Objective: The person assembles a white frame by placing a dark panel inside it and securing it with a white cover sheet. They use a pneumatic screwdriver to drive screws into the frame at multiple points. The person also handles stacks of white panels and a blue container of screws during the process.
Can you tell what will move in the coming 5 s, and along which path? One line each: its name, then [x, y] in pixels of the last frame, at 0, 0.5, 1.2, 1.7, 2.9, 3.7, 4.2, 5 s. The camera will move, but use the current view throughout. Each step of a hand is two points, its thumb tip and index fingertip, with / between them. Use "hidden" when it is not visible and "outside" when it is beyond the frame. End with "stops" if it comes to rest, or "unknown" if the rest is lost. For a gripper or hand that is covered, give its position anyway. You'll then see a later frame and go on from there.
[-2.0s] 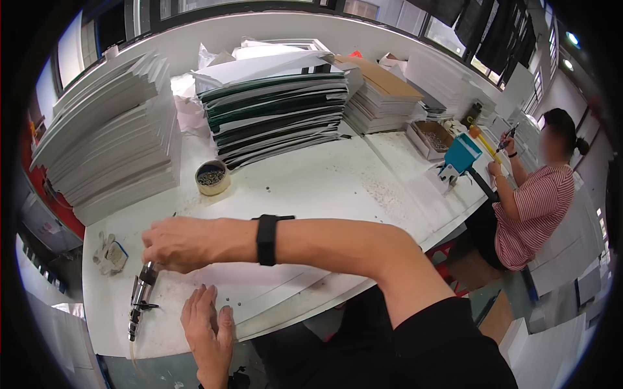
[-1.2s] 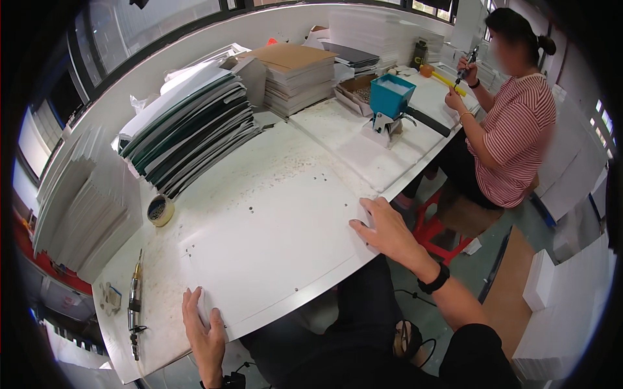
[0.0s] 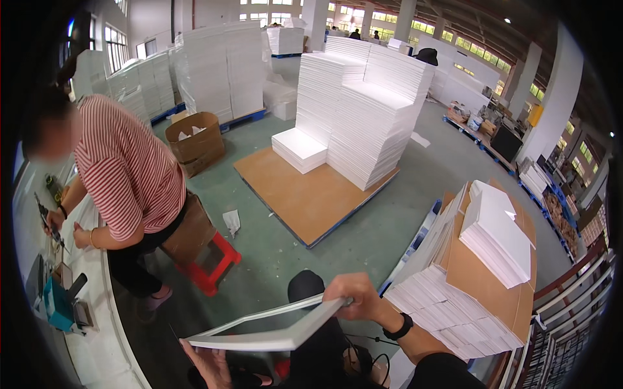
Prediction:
white framed mirror door: [268, 326] [301, 279] [362, 192] [375, 144] [358, 149] [338, 130] stops
narrow white sheet: [494, 202] [494, 202] [494, 202] [494, 202] [494, 202] [497, 208] [499, 204] [450, 120]
left hand: [181, 340]/[199, 330] [261, 258]/[265, 259] [361, 127]/[364, 131] [372, 96]/[368, 99] [361, 98]/[355, 104] [467, 170]/[467, 171] [480, 198]/[479, 197] [439, 122]/[439, 127]
right hand: [322, 311]/[329, 299] [366, 246]/[361, 230] [432, 159]/[425, 167] [419, 115]/[414, 121] [406, 112]/[406, 124] [489, 209]/[494, 220] [492, 208]/[492, 221] [465, 144]/[462, 149]

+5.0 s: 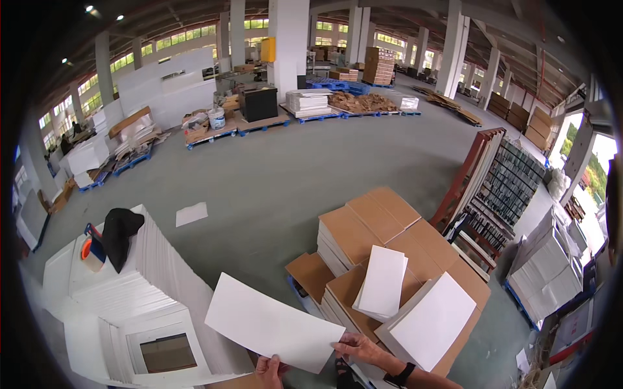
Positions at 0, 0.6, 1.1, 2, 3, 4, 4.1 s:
narrow white sheet: [273, 326] [166, 358] [162, 349] stops
large white sheet: [434, 319] [434, 319] [434, 319] [434, 325] [436, 324] [353, 332] [338, 335]
left hand: [276, 357]/[281, 357] [179, 377]/[168, 368] [169, 355]/[155, 346] [364, 358]/[360, 342] [397, 344]/[390, 330] [322, 346]/[321, 340] [306, 353]/[304, 345]
right hand: [336, 346]/[334, 348] [208, 340]/[217, 346] [219, 340]/[223, 335] [438, 355]/[451, 348] [439, 360]/[445, 353] [412, 354]/[410, 351] [404, 356]/[402, 353]

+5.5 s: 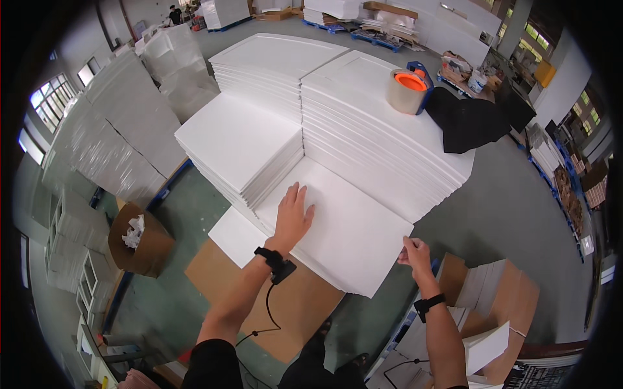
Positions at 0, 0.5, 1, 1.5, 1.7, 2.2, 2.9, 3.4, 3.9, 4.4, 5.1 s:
left hand: [310, 212]/[302, 191] [314, 180]/[310, 163] [314, 179]/[308, 167] [314, 178]/[310, 164] [311, 178]/[307, 164] [319, 180]/[311, 164] [315, 202]/[310, 185] [301, 299]/[297, 283] outside outside unknown
right hand: [408, 236]/[405, 245] [403, 238]/[403, 245] [404, 239]/[403, 244] [402, 240]/[402, 244] [400, 237]/[403, 240] [406, 236]/[409, 238] [412, 233]/[413, 235] [381, 310]/[382, 309] [339, 368]/[340, 364] outside outside

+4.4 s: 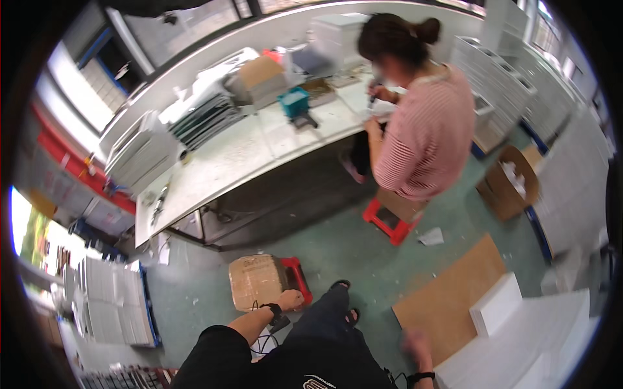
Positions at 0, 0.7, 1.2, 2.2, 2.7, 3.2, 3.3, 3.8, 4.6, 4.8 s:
white rectangular frame: [131, 139] [131, 139] [132, 130] [156, 124] [214, 147] [223, 156] [220, 152] [201, 123] stops
thin white paper sheet: [198, 100] [198, 100] [198, 100] [198, 100] [198, 100] [198, 100] [198, 100] [200, 95] [205, 86] [205, 86]
left hand: [304, 298]/[302, 303] [159, 177]/[154, 174] [135, 143]/[138, 136] [184, 140]/[184, 134] [226, 175]/[226, 161] [238, 177]/[235, 166] [232, 168]/[229, 158] [192, 110]/[190, 106] [183, 110]/[178, 108] [182, 120]/[176, 119]
right hand: [409, 331]/[407, 331] [338, 219]/[337, 220] [250, 153]/[252, 157] [196, 122]/[198, 130] [258, 139]/[261, 146] [274, 150]/[282, 151] [270, 144]/[279, 144] [227, 87]/[229, 84] [225, 93]/[225, 88] [226, 87]/[228, 88]

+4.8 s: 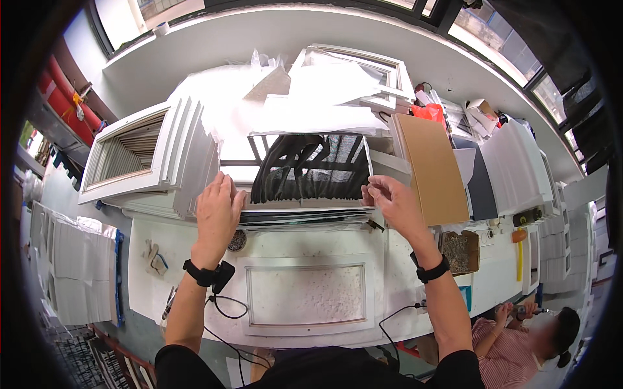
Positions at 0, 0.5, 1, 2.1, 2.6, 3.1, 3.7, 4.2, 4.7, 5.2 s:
dark-backed mirror panel: [295, 170] [306, 171] [319, 176] [316, 312] [314, 290] [310, 288] [307, 291] stops
left hand: [241, 193]/[226, 176] [292, 210]/[269, 184] [287, 217]/[275, 186] [261, 290]/[256, 283] [242, 301]/[235, 291] [243, 301]/[239, 291] [243, 303]/[238, 291] [317, 293]/[316, 272] [317, 290]/[318, 269] [343, 309]/[344, 285]
right hand: [373, 190]/[370, 182] [397, 172]/[392, 173] [391, 173]/[396, 189] [383, 293]/[376, 286] [369, 280]/[365, 278] [364, 278]/[361, 276] [355, 286]/[369, 288] [344, 308]/[355, 278] [384, 302]/[389, 284] [444, 330]/[457, 319]

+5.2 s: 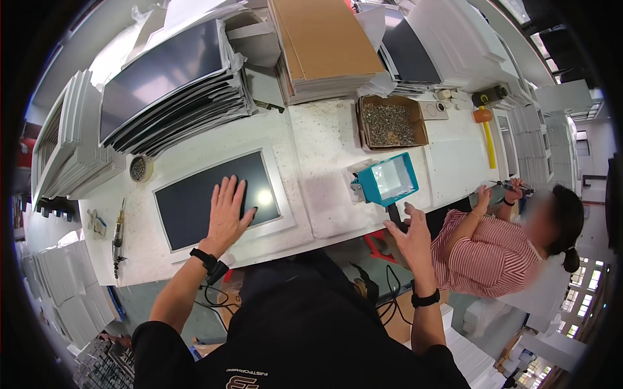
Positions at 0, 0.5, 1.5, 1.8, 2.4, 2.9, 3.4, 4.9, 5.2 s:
teal glue roller with hopper: [387, 180] [392, 175] [279, 165] [269, 166] [176, 192] [164, 188] [173, 219] [408, 159] [405, 172]
left hand: [256, 212]/[247, 182] [354, 202]/[348, 168] [170, 236]/[154, 227] [171, 234]/[156, 224] [174, 233]/[158, 223] [170, 234]/[158, 222] [165, 235]/[158, 222] [159, 238]/[156, 223] [158, 239]/[155, 225]
right hand: [390, 221]/[409, 206] [388, 206]/[395, 203] [317, 171]/[323, 166] [308, 170]/[313, 163] [214, 191]/[213, 182] [195, 195]/[199, 186] [205, 219]/[208, 211] [405, 188]/[417, 180] [399, 199]/[412, 194]

